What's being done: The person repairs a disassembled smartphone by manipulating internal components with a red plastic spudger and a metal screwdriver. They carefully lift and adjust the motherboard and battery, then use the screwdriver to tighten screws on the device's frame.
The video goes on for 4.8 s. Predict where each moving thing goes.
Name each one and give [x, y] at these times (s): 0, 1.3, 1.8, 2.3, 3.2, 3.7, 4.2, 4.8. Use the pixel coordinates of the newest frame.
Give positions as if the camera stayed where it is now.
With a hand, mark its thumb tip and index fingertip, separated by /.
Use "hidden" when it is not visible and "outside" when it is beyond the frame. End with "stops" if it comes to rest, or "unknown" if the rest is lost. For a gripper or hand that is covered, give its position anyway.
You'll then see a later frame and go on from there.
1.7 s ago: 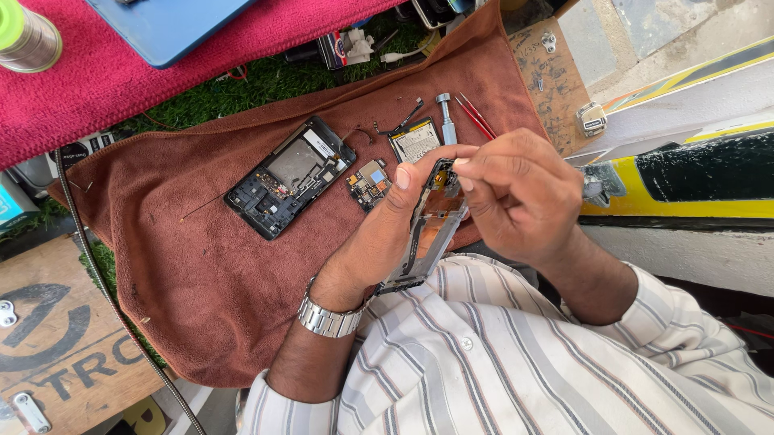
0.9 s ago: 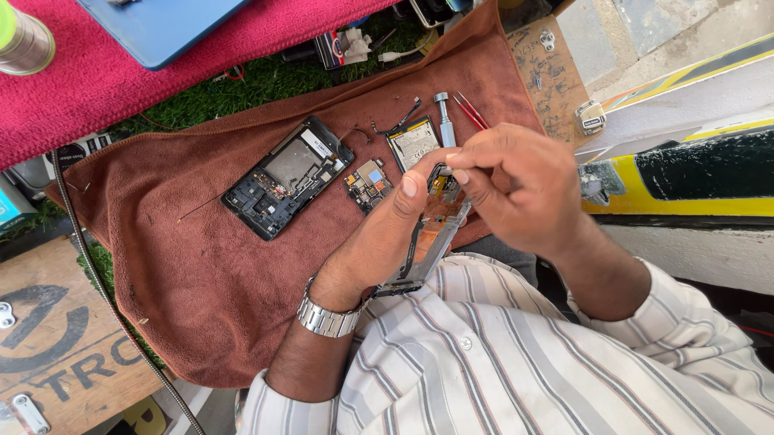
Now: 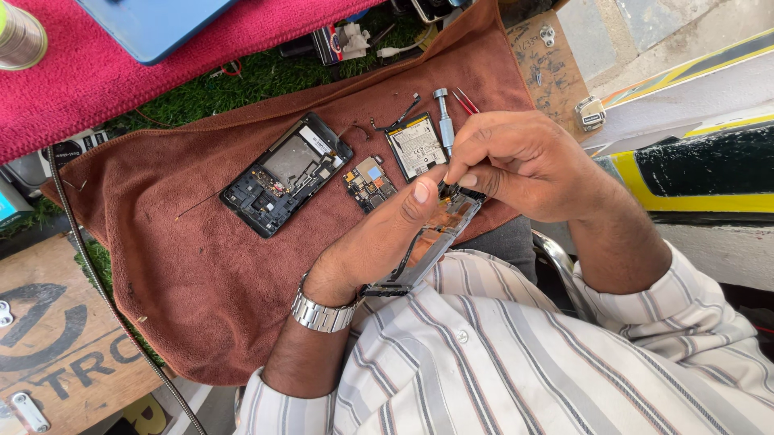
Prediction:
smartphone display frame with copper foil: [427, 239] [433, 190] [438, 186] [434, 183] [429, 183] [429, 182] [417, 221] [425, 231]
small flat metal pry blade: hidden hidden [485, 190] [483, 185] [473, 184] [473, 181] [471, 161] [451, 175]
left hand: [419, 185]/[471, 172] [450, 201]/[451, 130] [440, 212]/[445, 132] [436, 208]/[455, 142] [430, 206]/[447, 145] [426, 205]/[444, 145] [412, 206]/[445, 136] [404, 186]/[466, 142]
right hand: [460, 180]/[453, 177] [458, 187]/[447, 190] [454, 191]/[459, 198] [451, 186]/[452, 191] [445, 186]/[445, 194] [443, 185]/[444, 192] [474, 184]/[467, 180] [451, 186]/[458, 180]

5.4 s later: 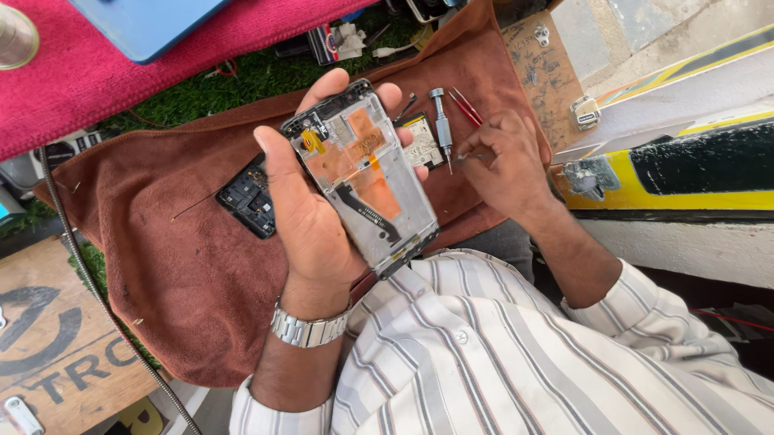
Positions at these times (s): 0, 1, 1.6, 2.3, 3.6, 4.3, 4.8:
smartphone display frame with copper foil: [360, 179] [372, 200] [379, 217] [346, 219] [357, 217] [361, 211] [374, 241]
red tweezers: [466, 108] [406, 238] [396, 255] [391, 262] [398, 263] [380, 247] [416, 233]
small flat metal pry blade: [476, 155] [453, 163] stops
left hand: [257, 135]/[340, 85] [301, 237]/[313, 179] [290, 244]/[338, 208] [325, 265]/[319, 227] [315, 267]/[323, 224] [289, 247]/[314, 218] [276, 146]/[351, 171]
right hand: [471, 161]/[468, 155] [420, 266]/[411, 230] [403, 281]/[396, 251] [400, 286]/[392, 258] [399, 284]/[392, 249] [400, 263]/[388, 234] [410, 243]/[408, 214]

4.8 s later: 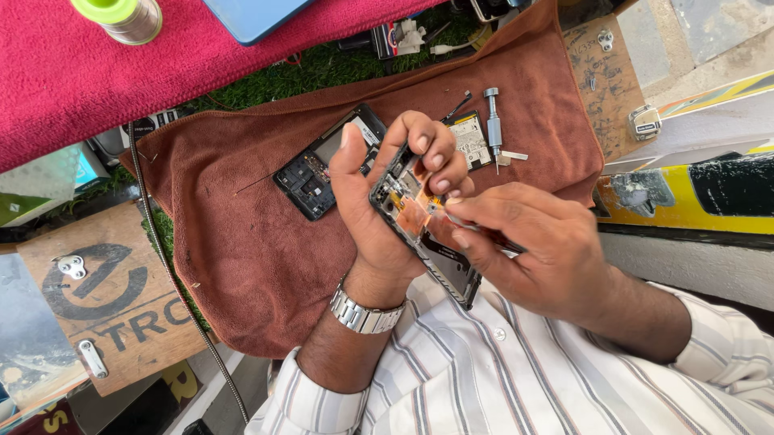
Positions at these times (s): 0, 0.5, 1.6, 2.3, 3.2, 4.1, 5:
smartphone display frame with copper foil: [426, 227] [429, 227] [446, 228] [447, 231] [449, 236] [439, 224] [442, 217]
red tweezers: [466, 224] [430, 213] [505, 223] [509, 217] [505, 195] [480, 209] [498, 209]
left hand: [342, 125]/[411, 156] [363, 125]/[426, 166] [412, 122]/[457, 168] [407, 118]/[461, 166] [428, 123]/[482, 177] [400, 121]/[451, 165] [407, 123]/[444, 157]
right hand: [460, 232]/[462, 203] [446, 231]/[442, 207] [454, 218]/[462, 204] [460, 215]/[464, 198] [470, 205]/[474, 193] [448, 211]/[452, 193] [452, 210]/[455, 194]

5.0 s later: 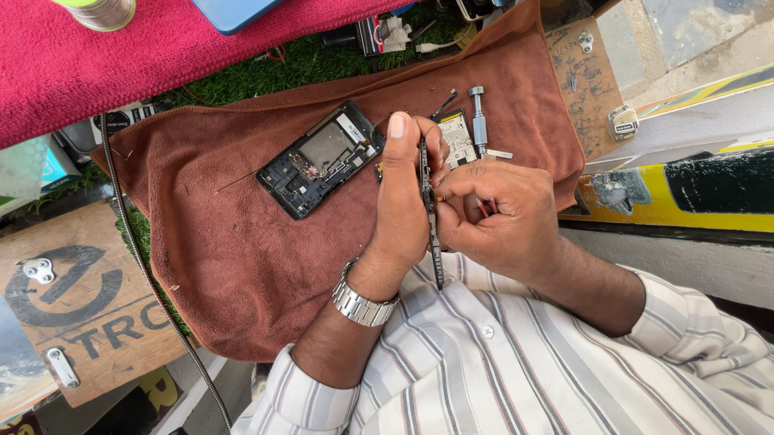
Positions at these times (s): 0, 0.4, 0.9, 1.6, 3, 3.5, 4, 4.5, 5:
red tweezers: [486, 207] [484, 199] [484, 196] [474, 206] [482, 189] [483, 180] [479, 176] [471, 199] [482, 239]
left hand: [395, 120]/[432, 155] [410, 127]/[453, 160] [416, 119]/[454, 169] [388, 103]/[439, 161] [392, 107]/[432, 159] [399, 111]/[428, 159] [411, 118]/[429, 162] [413, 130]/[434, 160] [387, 145]/[431, 170]
right hand: [440, 208]/[443, 192] [453, 207]/[456, 198] [454, 207]/[460, 197] [432, 195]/[438, 187] [431, 211]/[436, 173] [441, 192]/[443, 187] [444, 193]/[447, 194] [433, 209]/[441, 191] [435, 244]/[444, 207]

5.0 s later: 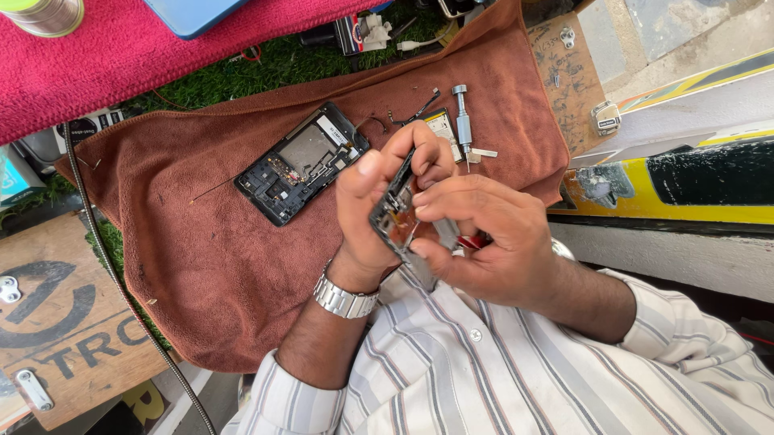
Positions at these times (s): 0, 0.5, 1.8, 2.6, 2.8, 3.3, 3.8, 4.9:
smartphone display frame with copper foil: [411, 224] [438, 238] [458, 223] stops
red tweezers: [467, 242] hidden [500, 173] [487, 174] [491, 173] [484, 177] [488, 205] [489, 177]
left hand: [368, 150]/[414, 173] [416, 191]/[468, 158] [441, 181]/[474, 150] [435, 169]/[481, 147] [438, 171]/[483, 148] [437, 165]/[480, 148] [438, 156]/[477, 145] [442, 163]/[478, 151]
right hand: [420, 248]/[428, 210] [491, 207]/[499, 200] [501, 182]/[498, 166] [490, 175]/[486, 166] [489, 178]/[487, 169] [484, 183]/[481, 169] [477, 206]/[480, 192] [466, 169]/[469, 164]

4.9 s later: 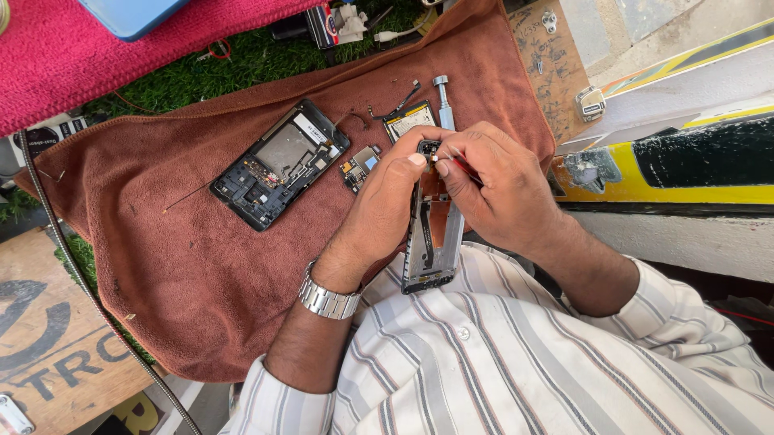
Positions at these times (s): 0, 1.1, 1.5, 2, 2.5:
red tweezers: [466, 170] [465, 168] [477, 165] [449, 163] [439, 154]
left hand: [416, 159]/[453, 144] [413, 164]/[453, 143] [416, 169]/[450, 140] [426, 170]/[451, 138] [429, 178]/[448, 140]
right hand: [441, 164]/[445, 158] [441, 169]/[442, 154] [468, 168]/[455, 143] [436, 167]/[437, 150] [433, 159]/[433, 144]

